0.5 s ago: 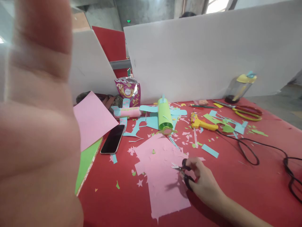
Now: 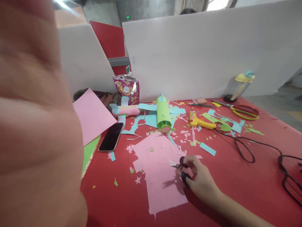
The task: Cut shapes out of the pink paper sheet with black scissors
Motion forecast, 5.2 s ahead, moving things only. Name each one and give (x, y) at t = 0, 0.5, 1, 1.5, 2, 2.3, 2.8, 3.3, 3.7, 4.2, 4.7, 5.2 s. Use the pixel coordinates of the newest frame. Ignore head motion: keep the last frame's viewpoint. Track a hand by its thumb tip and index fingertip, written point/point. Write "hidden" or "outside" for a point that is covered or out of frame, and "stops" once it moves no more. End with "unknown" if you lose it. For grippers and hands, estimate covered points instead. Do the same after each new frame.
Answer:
black scissors: (180, 168) (180, 167) (180, 168) (181, 166) (177, 150) (174, 148) (173, 149) (172, 149) (173, 149) (167, 158) (181, 147) (168, 157)
small pink paper piece: hidden hidden hidden hidden (161, 140) (167, 152) (168, 154) (168, 154) (170, 154) (167, 150) (164, 146) (158, 137)
right hand: (186, 175)/(182, 168) (184, 174)/(182, 167) (185, 174)/(183, 167) (184, 171)/(184, 164) (177, 156)/(182, 148) (172, 151)/(177, 145) (173, 154)/(176, 148) (174, 154)/(176, 148) (174, 154)/(177, 149) (173, 162)/(171, 156) (177, 149)/(184, 144) (166, 159)/(170, 163)

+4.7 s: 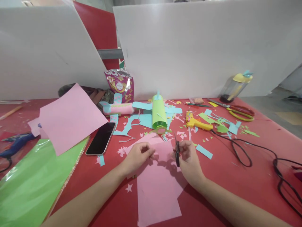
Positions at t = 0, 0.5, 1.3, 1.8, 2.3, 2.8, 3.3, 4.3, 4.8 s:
black scissors: (177, 150) (163, 163) (162, 165) (163, 165) (163, 165) (163, 166) (162, 166) (166, 162) (170, 159)
small pink paper piece: (159, 149) (152, 140) (153, 140) (158, 145) (157, 144) (156, 144) (151, 147) (153, 155) (160, 167)
left hand: (156, 149)/(152, 156) (147, 138)/(146, 146) (148, 140)/(147, 149) (156, 147)/(152, 157) (156, 148)/(154, 157) (155, 146)/(152, 156) (153, 148)/(147, 155) (156, 157)/(149, 163) (163, 168)/(155, 176)
right hand: (173, 152)/(181, 147) (161, 166)/(165, 169) (162, 168)/(165, 171) (161, 166)/(164, 170) (161, 167)/(166, 170) (160, 168)/(167, 169) (160, 175)/(168, 168) (164, 166)/(170, 162) (160, 167)/(171, 159)

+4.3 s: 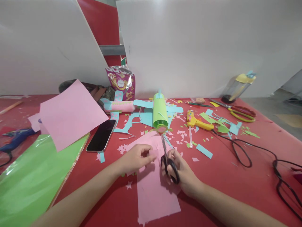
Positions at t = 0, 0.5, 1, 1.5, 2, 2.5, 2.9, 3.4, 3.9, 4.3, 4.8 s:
black scissors: (167, 160) (171, 158) (173, 155) (173, 155) (172, 158) (171, 159) (172, 157) (172, 156) (172, 157) (175, 166) (174, 168)
small pink paper piece: (154, 153) (160, 165) (163, 162) (162, 162) (163, 162) (163, 165) (163, 163) (163, 160) (151, 142) (163, 145) (164, 149)
left hand: (157, 155)/(149, 161) (163, 166)/(155, 174) (160, 161)/(153, 169) (157, 163)/(154, 169) (161, 162)/(155, 171) (160, 166)/(156, 173) (159, 163)/(157, 168) (162, 160)/(157, 169) (154, 142)/(150, 151) (161, 146)/(157, 155) (163, 149)/(159, 159)
right hand: (164, 164)/(171, 160) (160, 166)/(172, 157) (165, 161)/(175, 154) (165, 162)/(176, 155) (162, 166)/(174, 157) (162, 168)/(173, 159) (166, 164)/(174, 157) (164, 164)/(174, 156) (178, 167)/(173, 158) (188, 186)/(174, 167) (178, 186)/(172, 172)

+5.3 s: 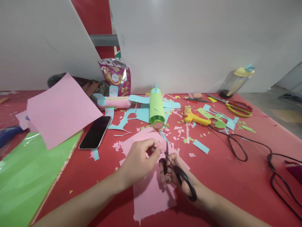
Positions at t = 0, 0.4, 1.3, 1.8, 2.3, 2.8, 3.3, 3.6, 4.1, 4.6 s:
right hand: (175, 181)/(165, 166) (178, 183)/(166, 168) (183, 184)/(171, 170) (182, 185)/(170, 171) (183, 184)/(170, 172) (183, 185)/(170, 171) (184, 186)/(169, 173) (184, 186)/(170, 173) (182, 186)/(171, 172) (180, 187)/(171, 172)

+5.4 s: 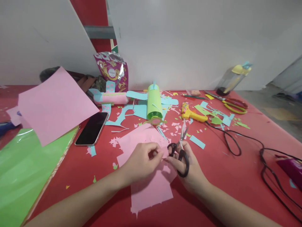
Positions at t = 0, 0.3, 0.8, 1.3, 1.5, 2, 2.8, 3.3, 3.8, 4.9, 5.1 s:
black scissors: (180, 149) (179, 150) (182, 149) (181, 150) (182, 149) (168, 154) (167, 160) stops
small pink paper piece: (164, 153) (167, 155) (167, 156) (167, 156) (166, 156) (154, 137) (158, 148) (159, 149) stops
left hand: (162, 152)/(157, 161) (165, 156)/(160, 165) (167, 158)/(160, 167) (167, 155)/(163, 168) (165, 156)/(159, 167) (154, 138)/(148, 149) (160, 145)/(150, 156) (160, 147)/(149, 158) (159, 148)/(148, 160) (160, 147)/(150, 160) (161, 147)/(152, 160)
right hand: (167, 157)/(178, 152) (166, 158)/(177, 153) (169, 156)/(181, 152) (168, 156)/(180, 152) (168, 155)/(181, 151) (170, 162)/(171, 155) (173, 176)/(167, 163) (172, 175)/(166, 163) (176, 175)/(167, 163) (176, 167)/(168, 164) (175, 167)/(167, 164)

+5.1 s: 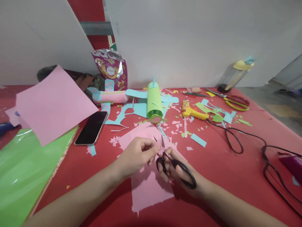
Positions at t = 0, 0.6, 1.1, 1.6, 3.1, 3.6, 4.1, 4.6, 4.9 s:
black scissors: (168, 159) (169, 159) (168, 162) (168, 162) (165, 162) (164, 162) (178, 151) (173, 151) (174, 152)
small pink paper piece: (160, 149) (163, 149) (162, 151) (163, 152) (162, 152) (162, 150) (165, 159) stops
left hand: (161, 146)/(152, 160) (163, 147)/(154, 163) (163, 148)/(156, 165) (162, 149)/(157, 166) (162, 149)/(154, 164) (161, 146)/(154, 160) (168, 162)/(160, 175) (163, 160)/(151, 168) (158, 161)/(153, 168)
right hand: (176, 166)/(167, 163) (179, 168)/(169, 164) (170, 169)/(168, 165) (171, 169)/(166, 168) (164, 169)/(166, 169) (159, 169)/(166, 166) (165, 159)/(177, 152) (164, 162)/(175, 154) (164, 163)/(176, 155)

